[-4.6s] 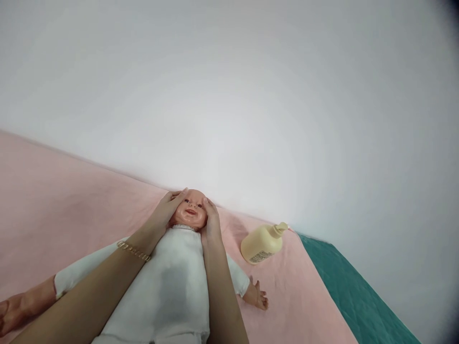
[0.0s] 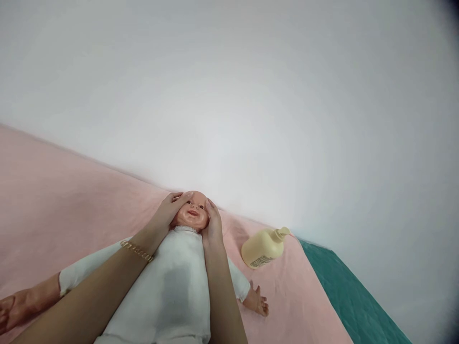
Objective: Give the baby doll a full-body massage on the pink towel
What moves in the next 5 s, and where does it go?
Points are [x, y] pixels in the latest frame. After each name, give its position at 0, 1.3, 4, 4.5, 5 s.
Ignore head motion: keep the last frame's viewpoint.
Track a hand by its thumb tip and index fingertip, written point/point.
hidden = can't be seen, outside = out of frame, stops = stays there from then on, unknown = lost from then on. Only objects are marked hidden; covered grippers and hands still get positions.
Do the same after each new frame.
left hand: [193, 193]/[187, 195] [189, 195]/[187, 195] [194, 216]/[187, 200] [192, 213]/[186, 199] [186, 208]/[184, 196]
right hand: [206, 201]/[206, 199] [206, 204]/[207, 201] [192, 224]/[207, 209] [199, 222]/[208, 209] [203, 219]/[208, 208]

